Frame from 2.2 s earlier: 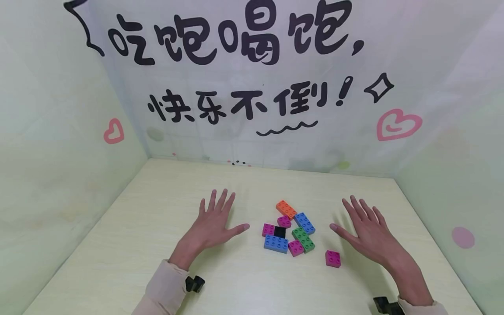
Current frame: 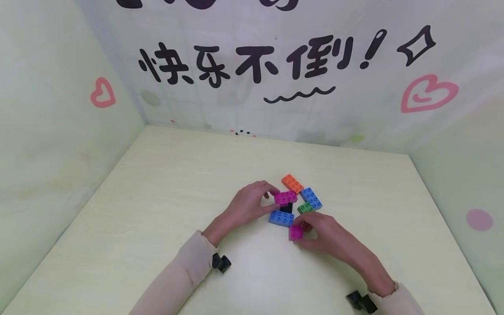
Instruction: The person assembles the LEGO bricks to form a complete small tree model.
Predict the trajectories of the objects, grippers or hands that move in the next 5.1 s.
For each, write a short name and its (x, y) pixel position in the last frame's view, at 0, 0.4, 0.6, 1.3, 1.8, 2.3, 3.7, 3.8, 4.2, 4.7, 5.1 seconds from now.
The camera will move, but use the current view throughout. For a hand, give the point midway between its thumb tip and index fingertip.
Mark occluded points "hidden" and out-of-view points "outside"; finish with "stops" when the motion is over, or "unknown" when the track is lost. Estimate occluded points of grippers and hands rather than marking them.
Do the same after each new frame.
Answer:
magenta square brick: (281, 199) (299, 225) (299, 226) stops
left hand: (280, 204) (297, 228) (297, 230) (297, 231) stops
right hand: (297, 238) (298, 230) (298, 231) (298, 232) (299, 233) (300, 236) (308, 236) (308, 236) (308, 237) (306, 236) (331, 230)

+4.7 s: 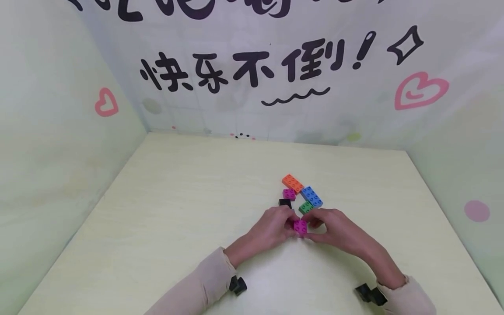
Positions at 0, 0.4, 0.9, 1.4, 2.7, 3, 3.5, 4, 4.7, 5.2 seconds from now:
magenta square brick: hidden (337, 233) (338, 231) (315, 225) (300, 222) (302, 221) stops
left hand: (300, 231) (301, 231) (300, 231) (300, 231) (300, 229) (300, 229) (304, 225) (302, 226) (302, 226) (286, 213)
right hand: (306, 233) (330, 226) (341, 234) (321, 231) (304, 228) stops

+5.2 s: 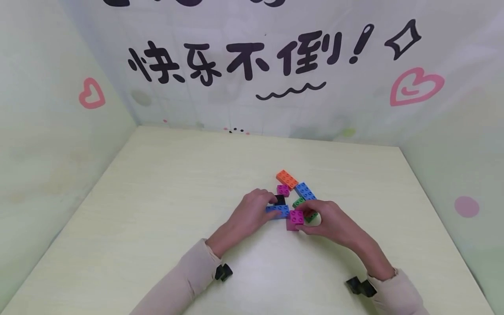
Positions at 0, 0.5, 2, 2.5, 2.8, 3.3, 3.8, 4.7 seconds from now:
long blue brick: (277, 212) (278, 212) (287, 214) stops
left hand: (281, 210) (280, 213) (288, 219) (287, 218) (287, 217) (289, 217) (294, 216) (293, 217)

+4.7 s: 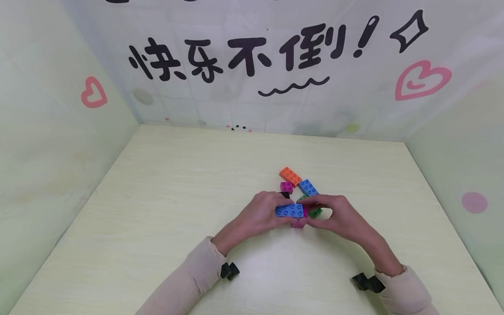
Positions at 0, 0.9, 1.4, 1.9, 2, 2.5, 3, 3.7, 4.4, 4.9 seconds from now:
right hand: (303, 216) (305, 215) (311, 206) (312, 213) (312, 213) (319, 210) (318, 210) (315, 211) (305, 210) (302, 209)

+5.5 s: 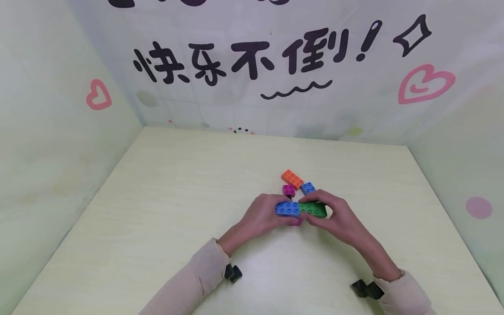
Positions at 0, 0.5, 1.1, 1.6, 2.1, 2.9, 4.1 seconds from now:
magenta square brick: (298, 224) (296, 224) (302, 223) (310, 223) stops
long blue brick: (288, 209) (288, 210) (294, 209) (301, 208) (300, 208) (301, 209) (303, 213)
long green brick: (313, 210) (313, 211) (321, 211) (329, 211) stops
long orange brick: (292, 179) (292, 179) (292, 179) (292, 179) (297, 180) (304, 179) (309, 204)
left hand: (296, 213) (296, 215) (287, 213) (286, 187) (298, 180) (306, 183) (311, 209)
right hand: (303, 211) (303, 216) (312, 216) (318, 215) stops

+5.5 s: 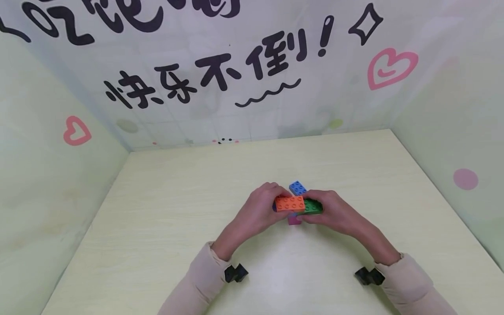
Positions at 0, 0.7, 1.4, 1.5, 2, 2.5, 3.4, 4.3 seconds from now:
long blue brick: (287, 214) (274, 203) (272, 205) (272, 205) (275, 209) (275, 209) (279, 216) (279, 215)
left hand: (293, 208) (294, 206) (293, 209) (293, 210) (294, 213) (295, 213) (278, 187) (282, 189)

